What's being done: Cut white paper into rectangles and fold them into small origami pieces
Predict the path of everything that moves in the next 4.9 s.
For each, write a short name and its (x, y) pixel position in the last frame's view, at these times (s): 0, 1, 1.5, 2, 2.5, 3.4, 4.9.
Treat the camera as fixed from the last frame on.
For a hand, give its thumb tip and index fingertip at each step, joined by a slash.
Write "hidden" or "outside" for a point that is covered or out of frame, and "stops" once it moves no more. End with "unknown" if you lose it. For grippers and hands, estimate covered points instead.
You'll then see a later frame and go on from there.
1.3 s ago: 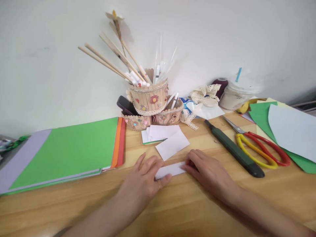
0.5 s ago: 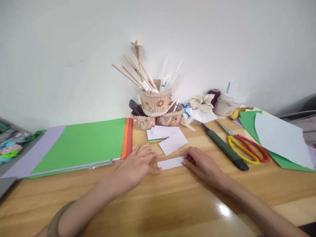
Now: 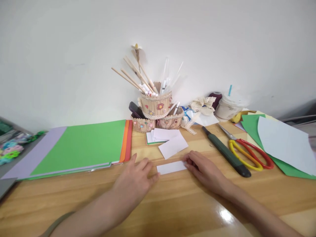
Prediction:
flat white paper rectangle: (173, 146) (173, 146) (173, 146) (173, 146) (173, 146) (174, 151) (167, 134)
left hand: (150, 181)/(159, 176) (156, 171)/(159, 171) (161, 167)/(168, 157) (162, 164)/(171, 160) (163, 164)/(170, 157) (162, 167)/(164, 167) (156, 162)/(160, 158)
right hand: (187, 162)/(185, 164) (185, 164)/(183, 161) (181, 166)/(177, 162) (178, 168)/(172, 166) (178, 165)/(174, 166) (182, 149)/(186, 142) (179, 164)/(180, 170)

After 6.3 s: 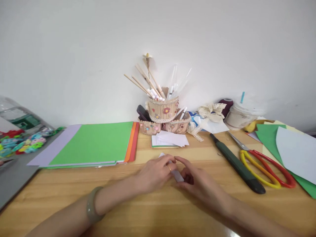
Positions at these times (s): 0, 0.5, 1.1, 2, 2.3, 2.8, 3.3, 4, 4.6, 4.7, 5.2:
folded white paper piece: (174, 170) (174, 172) (175, 172) (186, 167) (183, 166) (183, 166) (184, 166) (183, 173) (189, 189) stops
left hand: (173, 172)/(177, 170) (173, 174)/(174, 175) (172, 174)/(170, 176) (172, 181)/(168, 185) (173, 183)/(168, 188) (173, 182)/(172, 183) (176, 183)/(174, 182) (174, 178)/(174, 176) (174, 179)/(175, 178) (174, 181)/(177, 177) (173, 178)/(180, 175)
right hand: (179, 181)/(172, 159) (184, 189)/(174, 173) (187, 184)/(176, 181) (184, 179)/(185, 186) (184, 175)/(186, 183) (185, 176)/(186, 181) (184, 174)/(186, 181) (188, 189)/(181, 185) (188, 180)/(181, 179) (187, 180)/(181, 180) (188, 169)/(185, 168)

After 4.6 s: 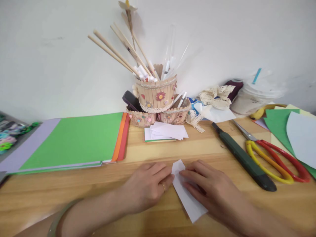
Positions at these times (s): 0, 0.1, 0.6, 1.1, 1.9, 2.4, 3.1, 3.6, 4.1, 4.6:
folded white paper piece: (189, 192) (188, 192) (191, 191) (190, 192) (190, 194) (190, 194) (191, 193) (181, 171) stops
left hand: (171, 180)/(173, 177) (171, 182)/(175, 176) (170, 180)/(178, 174) (166, 177)/(176, 175) (165, 179)/(175, 175) (163, 176)/(176, 175) (158, 175)/(174, 175) (171, 192)/(175, 187) (170, 192)/(170, 190) (170, 190)/(171, 194)
right hand: (187, 180)/(179, 179) (186, 181)/(180, 180) (187, 167)/(184, 164) (185, 166)/(184, 169) (188, 176)/(179, 174) (190, 176)/(179, 171) (204, 178)/(196, 183) (190, 182)/(182, 185) (186, 185)/(187, 192) (184, 178)/(187, 186)

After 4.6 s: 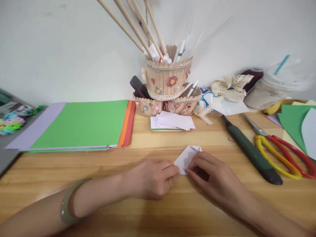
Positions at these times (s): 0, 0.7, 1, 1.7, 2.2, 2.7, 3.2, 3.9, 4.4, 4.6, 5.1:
folded white paper piece: (187, 160) (187, 160) (186, 165) (193, 185) (192, 188) (192, 189) (192, 188) (182, 160) (182, 161) (183, 159) (183, 157)
left hand: (175, 177)/(175, 180) (179, 178)/(176, 176) (174, 168)/(173, 166) (175, 174)/(179, 171) (177, 172)/(181, 168) (174, 172)/(183, 168) (173, 172)/(181, 169) (170, 161)/(170, 160) (172, 167)/(168, 166) (172, 165)/(170, 165) (172, 162)/(169, 163)
right hand: (190, 167)/(192, 174) (193, 169)/(190, 172) (194, 185)/(181, 177) (190, 161)/(187, 161) (194, 171)/(186, 169) (195, 176)/(187, 173) (195, 175)/(188, 175) (202, 166)/(192, 160) (201, 171)/(194, 168) (204, 172)/(194, 169) (199, 164)/(193, 165)

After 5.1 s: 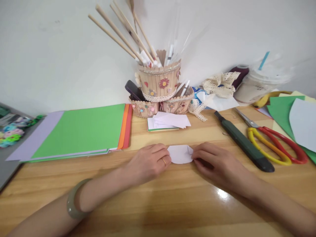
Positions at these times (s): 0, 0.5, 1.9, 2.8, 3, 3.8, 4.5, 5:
folded white paper piece: (180, 154) (178, 155) (178, 155) (179, 154) (179, 155) (175, 164) (178, 155) (178, 155)
left hand: (170, 159)/(168, 161) (169, 162)/(170, 165) (169, 161)/(166, 162) (172, 167)/(176, 163) (168, 171)/(171, 164) (171, 164)/(175, 151) (168, 156)/(168, 159) (170, 160)/(170, 162)
right hand: (196, 159)/(190, 161) (192, 155)/(191, 162) (190, 154)/(192, 159) (198, 165)/(187, 160) (202, 163)/(190, 161) (190, 184)/(172, 182) (194, 159)/(184, 155) (195, 156)/(191, 159)

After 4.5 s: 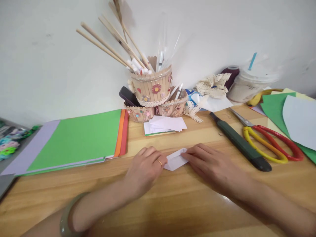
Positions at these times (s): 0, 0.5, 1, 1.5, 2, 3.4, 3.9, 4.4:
left hand: (165, 160)/(166, 164) (167, 164)/(168, 167) (170, 166)/(169, 165) (167, 162)/(169, 165) (165, 159)/(165, 164) (161, 165)/(175, 159) (166, 173)/(174, 164) (164, 175)/(172, 163)
right hand: (190, 163)/(181, 158) (192, 159)/(189, 162) (190, 155)/(189, 161) (189, 157)/(188, 162) (186, 154)/(187, 160) (184, 165)/(172, 160) (186, 153)/(183, 157) (186, 151)/(186, 155)

